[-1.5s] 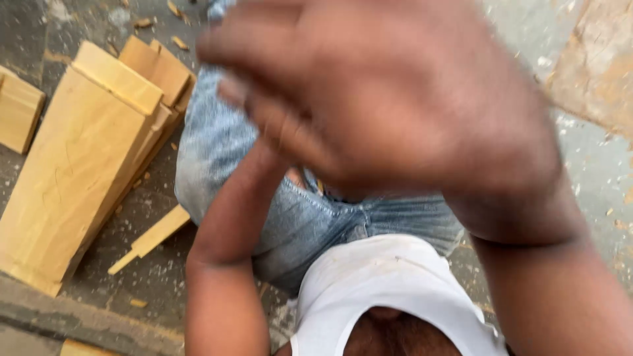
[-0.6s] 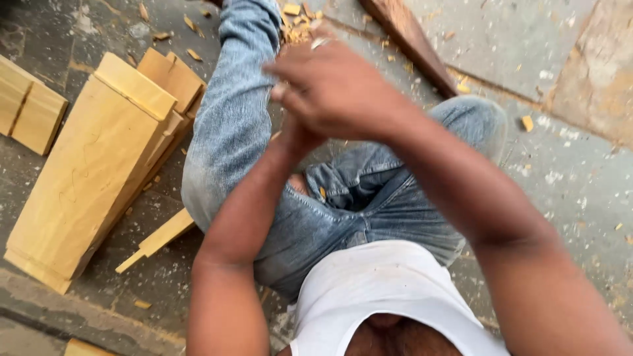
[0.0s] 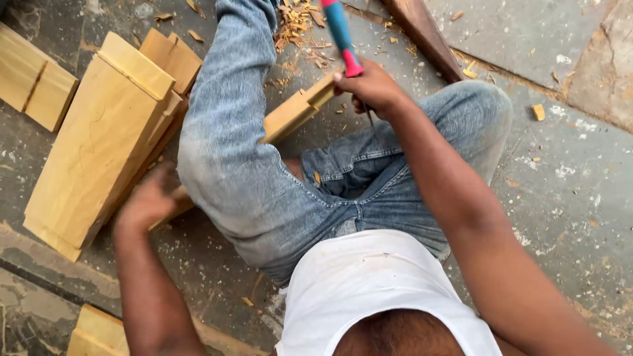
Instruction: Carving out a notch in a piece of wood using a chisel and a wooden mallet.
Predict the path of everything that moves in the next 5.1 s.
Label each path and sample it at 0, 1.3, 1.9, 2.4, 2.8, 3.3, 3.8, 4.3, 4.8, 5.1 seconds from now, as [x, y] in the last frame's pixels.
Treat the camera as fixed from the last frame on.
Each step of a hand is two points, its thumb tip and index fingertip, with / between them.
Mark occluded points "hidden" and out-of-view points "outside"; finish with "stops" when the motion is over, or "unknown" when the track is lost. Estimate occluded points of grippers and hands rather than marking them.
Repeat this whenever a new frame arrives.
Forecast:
chisel with blue and red handle: [351, 65] [386, 44] [354, 34] [407, 99] [402, 101] [401, 101] [398, 98] [424, 79] [393, 97] [384, 92]
dark wooden mallet club: [420, 30] [420, 30] [420, 30] [419, 35] [545, 39] outside [609, 130] [586, 83] [473, 91] [568, 66]
yellow plank with scored ends: [280, 121] [301, 102] [276, 96] stops
left hand: [186, 192]/[169, 163] [229, 189]/[225, 159] [373, 41]/[353, 15] [442, 85]/[433, 67] [434, 77]/[434, 68] [439, 89]/[426, 63] [432, 85]/[424, 62] [426, 80]/[428, 68] [423, 77]/[421, 66] [416, 76]/[416, 57]
right hand: [336, 77]/[337, 63] [363, 51]/[376, 38] [352, 89]/[345, 71] [430, 66]/[452, 38] [530, 76]/[550, 33] [623, 130]/[619, 141] [599, 115]/[592, 121] [568, 142]/[585, 111] [479, 155]/[506, 97] [557, 121]/[581, 81]

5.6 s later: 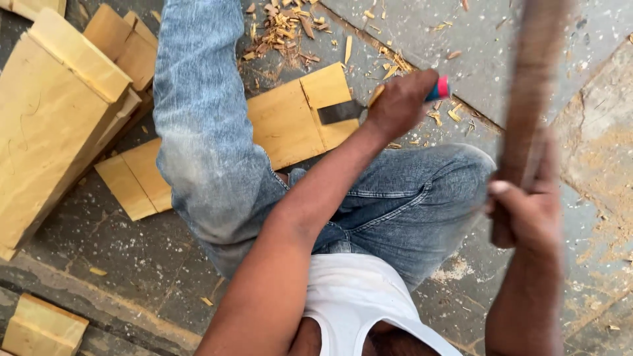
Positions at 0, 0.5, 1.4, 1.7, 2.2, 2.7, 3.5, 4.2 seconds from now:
chisel with blue and red handle: [388, 101] [383, 89] [373, 66] [371, 66] [373, 61] [383, 66] [297, 81] [297, 82]
dark wooden mallet club: [529, 109] [481, 103] [569, 85] [583, 113] [465, 52] [473, 27] [471, 21] [454, 65]
left hand: [424, 94]/[430, 79] [423, 76]/[422, 67] [412, 55]/[415, 36] [409, 58]/[415, 33] [422, 42]/[420, 20] [426, 42]/[433, 34] [342, 92]/[314, 71] [337, 91]/[316, 76]
right hand: [498, 185]/[550, 131] [467, 181]/[502, 122] [530, 152]/[599, 97] [558, 157]/[553, 157] [469, 141]/[507, 72] [456, 94]/[500, 38] [442, 84]/[466, 52] [446, 111]/[461, 105]

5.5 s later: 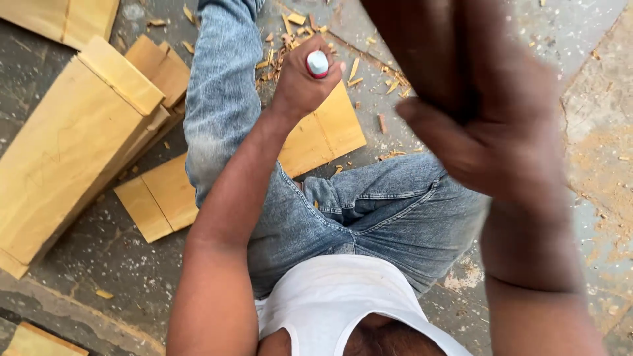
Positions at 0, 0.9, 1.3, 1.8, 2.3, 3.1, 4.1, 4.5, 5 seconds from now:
chisel with blue and red handle: [316, 66] [316, 63] [326, 77] [324, 74] [314, 68] [300, 60] [325, 74] [321, 72] [327, 68]
dark wooden mallet club: [425, 49] [383, 73] [414, 75] [417, 79] [317, 55] [355, 60] [409, 87] [421, 84] [434, 87]
left hand: [340, 66]/[324, 64] [344, 59]/[326, 64] [355, 75]/[336, 78] [350, 73]/[332, 75] [344, 77]/[340, 72] [316, 57]/[313, 52] [353, 73]/[335, 77] [347, 72]/[331, 75] [352, 68]/[336, 71]
right hand: [378, 112]/[387, 28] [389, 142]/[413, 73] [406, 140]/[444, 75] [407, 144]/[447, 77] [370, 139]/[358, 74] [374, 145]/[391, 78] [403, 150]/[437, 82] [412, 148]/[455, 80] [419, 146]/[472, 71]

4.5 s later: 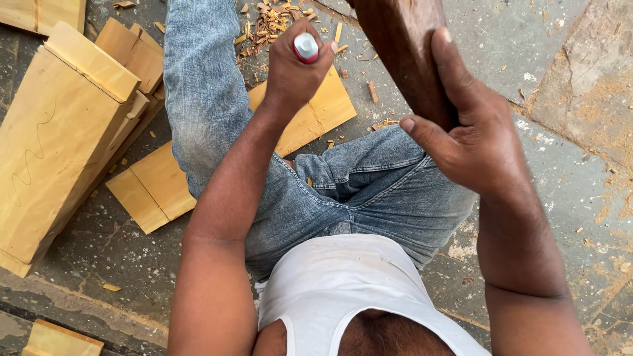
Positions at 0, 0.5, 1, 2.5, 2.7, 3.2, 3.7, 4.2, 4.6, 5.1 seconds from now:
chisel with blue and red handle: [306, 48] [311, 43] hidden [314, 57] [312, 54] [312, 57] [317, 63] [318, 65] [294, 38] [316, 62]
dark wooden mallet club: [408, 49] [419, 50] [321, 33] [400, 59] [403, 61] [418, 63] [441, 63] [397, 51] [386, 54] [408, 68]
left hand: [334, 45]/[317, 50] [339, 40]/[321, 45] [341, 51]/[334, 46] [350, 55]/[326, 61] [347, 55]/[324, 62] [346, 56]/[323, 62] [343, 60]/[326, 64] [342, 64]/[325, 67] [325, 31]/[309, 43] [350, 61]/[328, 66]
right hand: [405, 123]/[444, 39] [410, 120]/[459, 26] [365, 111]/[356, 32] [401, 140]/[434, 66] [404, 140]/[440, 65] [411, 138]/[455, 59] [418, 130]/[490, 29] [390, 116]/[406, 67] [392, 140]/[423, 62] [405, 143]/[443, 69]

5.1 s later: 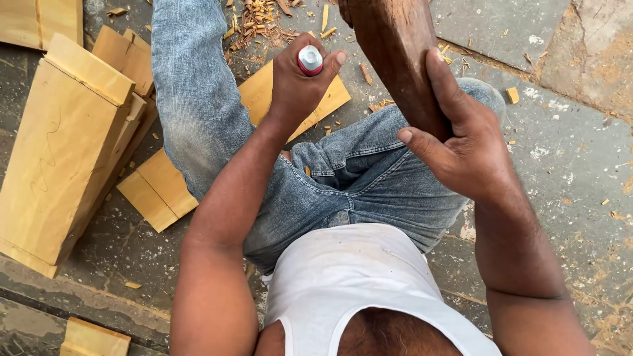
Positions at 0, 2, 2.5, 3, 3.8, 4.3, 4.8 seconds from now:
chisel with blue and red handle: [310, 61] hidden hidden hidden [329, 64] [321, 74] [321, 79]
dark wooden mallet club: [398, 57] [467, 89] [468, 94] [461, 90] [476, 109] [465, 112] [469, 111]
right hand: [404, 135]/[433, 55] [427, 163]/[451, 155] [428, 165]/[452, 158] [425, 162]/[448, 154] [450, 173]/[479, 165] [442, 169]/[470, 157] [445, 168]/[473, 155]

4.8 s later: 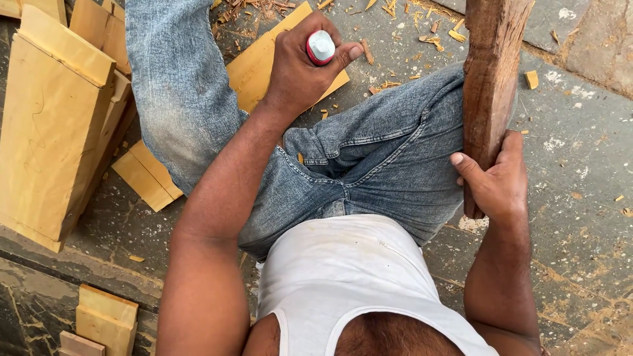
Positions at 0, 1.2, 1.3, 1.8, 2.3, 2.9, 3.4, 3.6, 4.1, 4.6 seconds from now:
chisel with blue and red handle: [319, 48] [317, 46] [317, 45] [314, 50] [307, 58] [299, 23] [322, 48] [323, 49] [322, 54] [319, 55]
dark wooden mallet club: [492, 89] [491, 81] [482, 76] [335, 39] [308, 22] [377, 42] [409, 53] [409, 54] [420, 53] [340, 26]
left hand: [361, 52]/[335, 50] [356, 47]/[334, 48] [355, 44]/[333, 46] [343, 45]/[335, 32] [336, 54]/[331, 38] [326, 11]/[314, 17] [360, 47]/[338, 46] [361, 48]/[338, 49] [357, 50]/[334, 57] [345, 54]/[343, 44]
right hand: [457, 154]/[491, 140] [453, 151]/[494, 118] [445, 150]/[499, 101] [361, 106]/[363, 13] [363, 132]/[362, 42] [391, 139]/[420, 51] [406, 141]/[446, 58] [405, 144]/[444, 61] [411, 146]/[478, 51] [373, 134]/[376, 77]

